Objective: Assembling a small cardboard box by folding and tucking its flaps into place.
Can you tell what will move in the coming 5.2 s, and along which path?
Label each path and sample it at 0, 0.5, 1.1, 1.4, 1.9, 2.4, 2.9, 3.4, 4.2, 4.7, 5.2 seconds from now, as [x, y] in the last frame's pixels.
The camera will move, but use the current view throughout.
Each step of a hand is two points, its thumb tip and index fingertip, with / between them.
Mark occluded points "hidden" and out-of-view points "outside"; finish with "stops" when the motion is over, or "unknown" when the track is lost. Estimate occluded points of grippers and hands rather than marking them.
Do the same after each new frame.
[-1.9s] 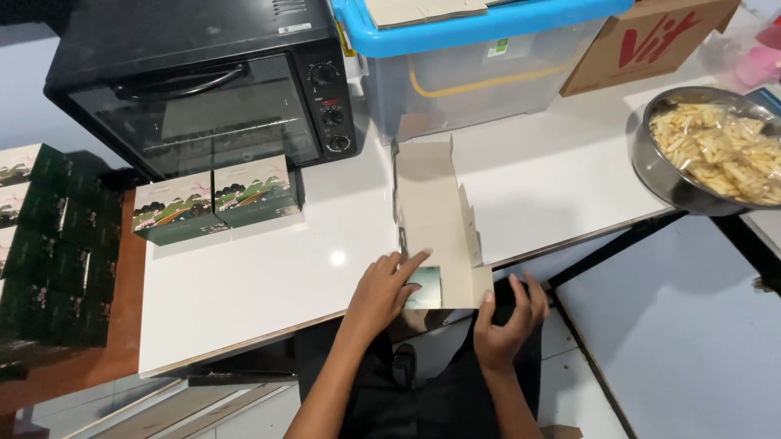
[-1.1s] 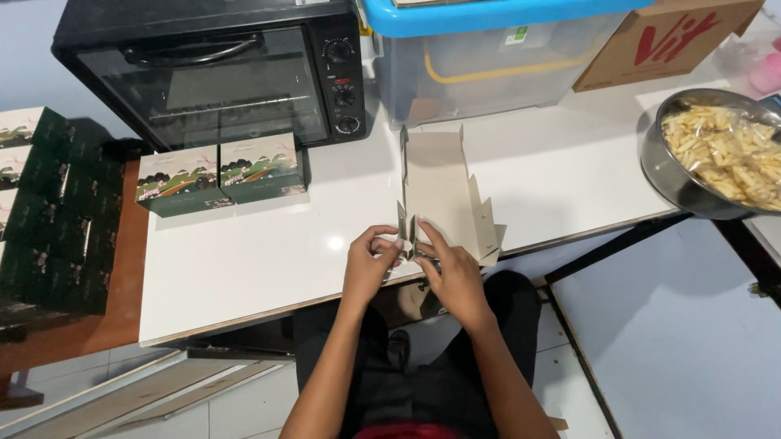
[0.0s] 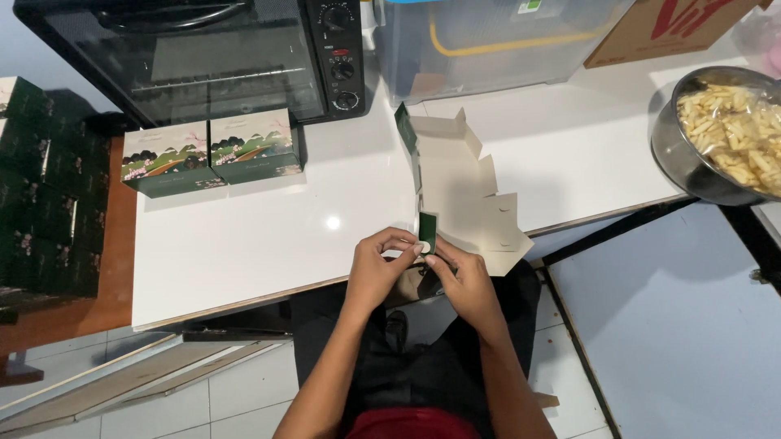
small green and beige folding cardboard box: [455, 198] [458, 199] [454, 199] [456, 202] [462, 201] [458, 211] [445, 210] [426, 210] [410, 198] stops
left hand: [421, 249]/[420, 240] [422, 254]/[412, 246] [421, 255]/[412, 250] [423, 253]/[419, 247] [417, 248]/[415, 239] [397, 248]/[401, 239] [406, 228]/[406, 205] [425, 288]/[424, 288] [421, 254]/[411, 267] [417, 264]/[427, 250] [420, 259]/[426, 249]
right hand: [427, 254]/[421, 226] [425, 259]/[432, 233] [423, 261]/[432, 236] [423, 260]/[431, 234] [417, 245]/[418, 234] [400, 244]/[402, 248] [444, 282]/[435, 266] [456, 269]/[441, 275] [430, 279]/[455, 245] [432, 275]/[435, 259] [433, 273]/[436, 259]

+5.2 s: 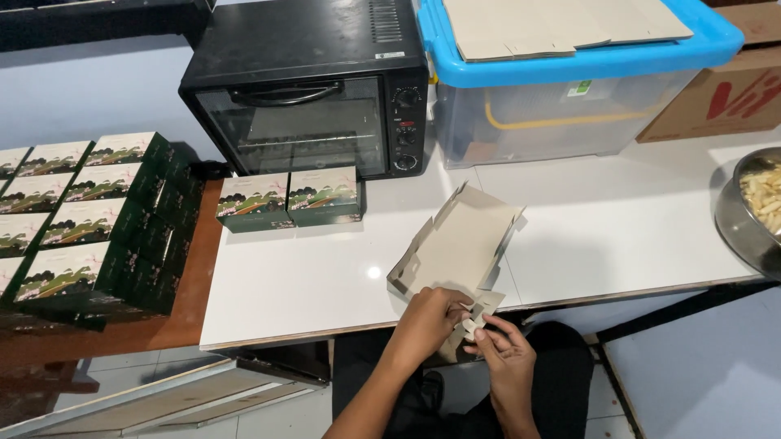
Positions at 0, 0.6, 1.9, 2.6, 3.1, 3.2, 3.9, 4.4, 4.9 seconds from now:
small green and beige folding cardboard box: [456, 252] [461, 254] [462, 257] [487, 265] [483, 270] [481, 267] [491, 274] [482, 265] [480, 256]
left hand: [465, 312]/[471, 304] [468, 312]/[472, 314] [477, 333]/[478, 308] [467, 335]/[457, 331] [430, 279]/[412, 246] [441, 279]/[425, 249] [450, 288]/[436, 255] [458, 289]/[448, 258] [463, 269]/[436, 230]
right hand: [477, 328]/[481, 315] [475, 331]/[481, 316] [472, 324]/[475, 311] [481, 319]/[472, 323] [525, 322]/[509, 318] [525, 315]/[510, 312] [525, 314]/[543, 272] [518, 313]/[522, 268] [508, 290]/[514, 238]

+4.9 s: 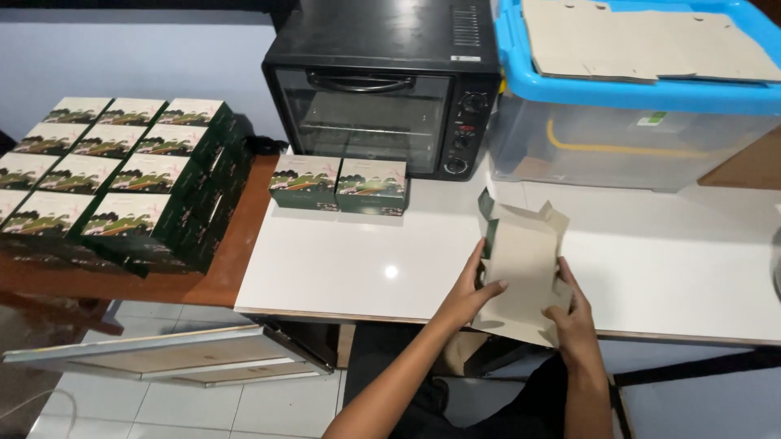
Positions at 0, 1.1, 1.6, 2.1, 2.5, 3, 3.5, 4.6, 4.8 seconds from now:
small green and beige folding cardboard box: [522, 271] [518, 276] [522, 259] [527, 261] [528, 267] [533, 279] [537, 284] stops
left hand: [505, 280]/[481, 237] [503, 281]/[477, 230] [499, 286]/[484, 262] [501, 304]/[491, 263] [486, 284]/[477, 273] [476, 283]/[482, 277] [487, 288]/[487, 277] stops
right hand: [545, 310]/[559, 260] [555, 309]/[564, 253] [579, 297]/[613, 273] [493, 281]/[493, 274] [497, 283]/[491, 273] [499, 291]/[496, 275] stops

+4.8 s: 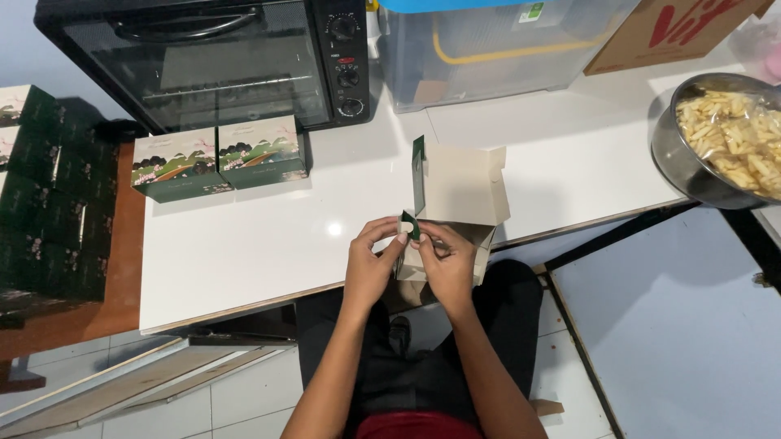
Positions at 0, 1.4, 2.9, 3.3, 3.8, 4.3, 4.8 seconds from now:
small green and beige folding cardboard box: [455, 217] [454, 218] [438, 246] [422, 215] [407, 209] [405, 211] [408, 219]
left hand: [406, 233]/[405, 223] [406, 229]/[406, 231] [394, 224]/[398, 208] [430, 233]/[435, 208] [432, 239]/[431, 242] [427, 240]/[426, 238] [429, 257]/[436, 250]
right hand: [423, 235]/[415, 221] [418, 236]/[413, 225] [472, 287]/[486, 271] [437, 269]/[454, 243] [438, 261]/[448, 231] [438, 259]/[444, 241] [450, 251]/[457, 244]

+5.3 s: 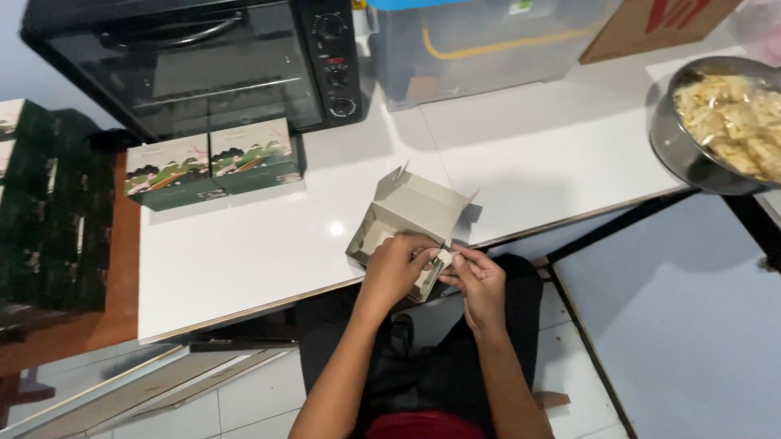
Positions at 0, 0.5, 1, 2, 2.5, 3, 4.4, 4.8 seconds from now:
small green and beige folding cardboard box: [409, 232] [412, 226] [415, 229] [419, 230] [421, 229] [408, 228] [394, 209] [395, 209]
left hand: [438, 251]/[444, 250] [440, 246]/[447, 248] [436, 250]/[449, 248] [444, 255]/[449, 256] [442, 258]/[443, 257] [440, 278]/[436, 258] [391, 229]/[380, 216] [378, 245]/[373, 237]
right hand: [454, 256]/[454, 246] [452, 260]/[452, 245] [447, 260]/[451, 252] [443, 259]/[454, 251] [441, 258]/[448, 251] [440, 255]/[452, 247] [395, 242]/[414, 211] [393, 226]/[386, 213]

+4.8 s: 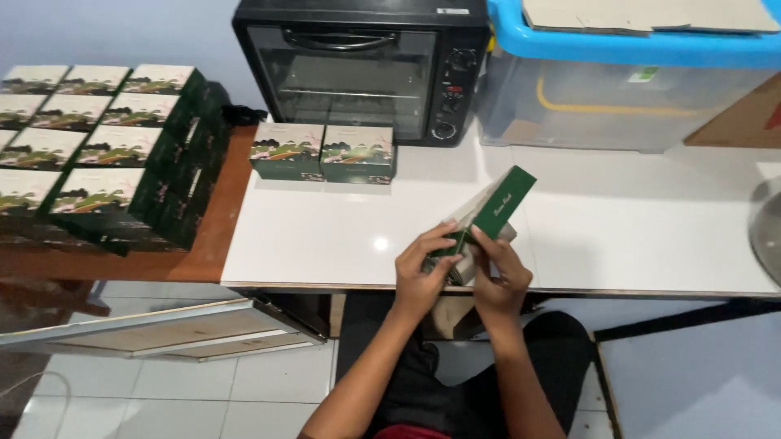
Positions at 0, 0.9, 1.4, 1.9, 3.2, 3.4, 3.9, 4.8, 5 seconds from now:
small green and beige folding cardboard box: [484, 226] [503, 230] [509, 235] [515, 274] [495, 263] [486, 256] [485, 263] [480, 263] [476, 262]
left hand: [461, 252]/[458, 244] [478, 258]/[477, 247] [479, 261]/[478, 250] [502, 288]/[500, 250] [526, 298]/[506, 273] [535, 277]/[525, 272] [535, 258]/[539, 256] [515, 278]/[521, 273] [516, 277]/[519, 272]
right hand: [475, 241]/[474, 226] [483, 249]/[486, 244] [487, 261]/[485, 255] [484, 271]/[486, 251] [527, 271]/[539, 258] [521, 272]/[534, 251] [523, 281]/[536, 275] [528, 290]/[532, 282] [526, 292]/[528, 284]

